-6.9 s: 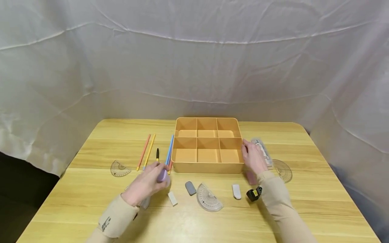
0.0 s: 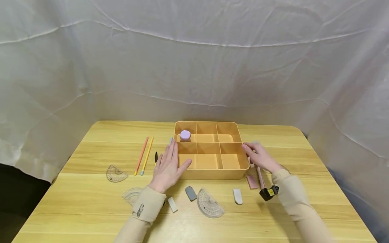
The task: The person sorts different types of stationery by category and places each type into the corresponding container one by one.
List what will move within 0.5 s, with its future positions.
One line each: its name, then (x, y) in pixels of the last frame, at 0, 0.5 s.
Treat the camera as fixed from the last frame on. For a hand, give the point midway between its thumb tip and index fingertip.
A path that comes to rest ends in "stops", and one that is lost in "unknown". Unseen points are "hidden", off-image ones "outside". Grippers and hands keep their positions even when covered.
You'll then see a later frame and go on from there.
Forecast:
right hand: (244, 144) (260, 146)

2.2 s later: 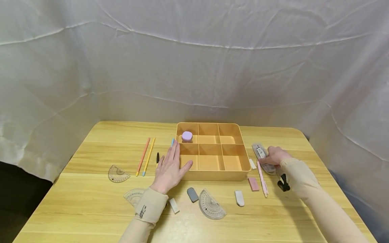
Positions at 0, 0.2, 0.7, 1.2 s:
clear plastic compass case: (263, 157) (262, 157) (262, 157) (264, 148)

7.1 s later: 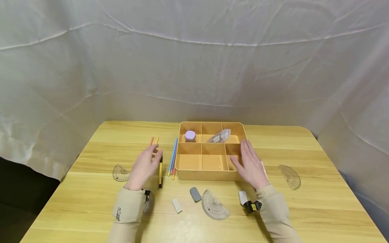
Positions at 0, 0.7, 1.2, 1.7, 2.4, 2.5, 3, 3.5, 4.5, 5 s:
yellow and black pen: (160, 170) (160, 170) (160, 170) (161, 170) (161, 170) (162, 170) (164, 167) (161, 160) (159, 133) (169, 141)
left hand: (162, 148) (161, 172) (162, 176) (162, 177) (162, 177) (162, 177) (161, 173) (159, 167) (156, 144) (165, 146)

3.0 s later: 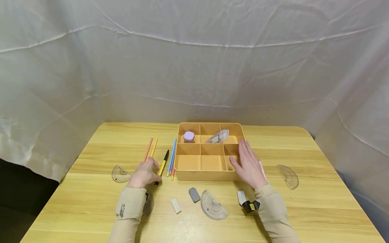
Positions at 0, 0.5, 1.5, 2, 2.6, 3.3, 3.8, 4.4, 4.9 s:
yellow and black pen: (162, 167) (160, 160) (157, 133) (167, 141) (175, 155) (179, 163) (180, 165) (185, 165) (186, 164)
left hand: (160, 174) (158, 168) (155, 144) (164, 147) (172, 155) (180, 163) (179, 167) (181, 168) (185, 160)

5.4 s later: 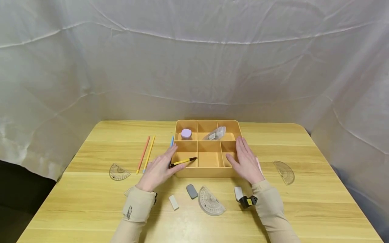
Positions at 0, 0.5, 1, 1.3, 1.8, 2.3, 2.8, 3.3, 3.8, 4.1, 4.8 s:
pink pen: (259, 165) (259, 165) (259, 165) (259, 165) (260, 176) (261, 176) (263, 175) (265, 157) (260, 146) (253, 144) (233, 148)
right hand: (233, 146) (242, 142) (261, 154) (265, 168) (263, 179) (263, 179) (264, 176) (265, 158) (259, 147) (253, 145) (235, 147)

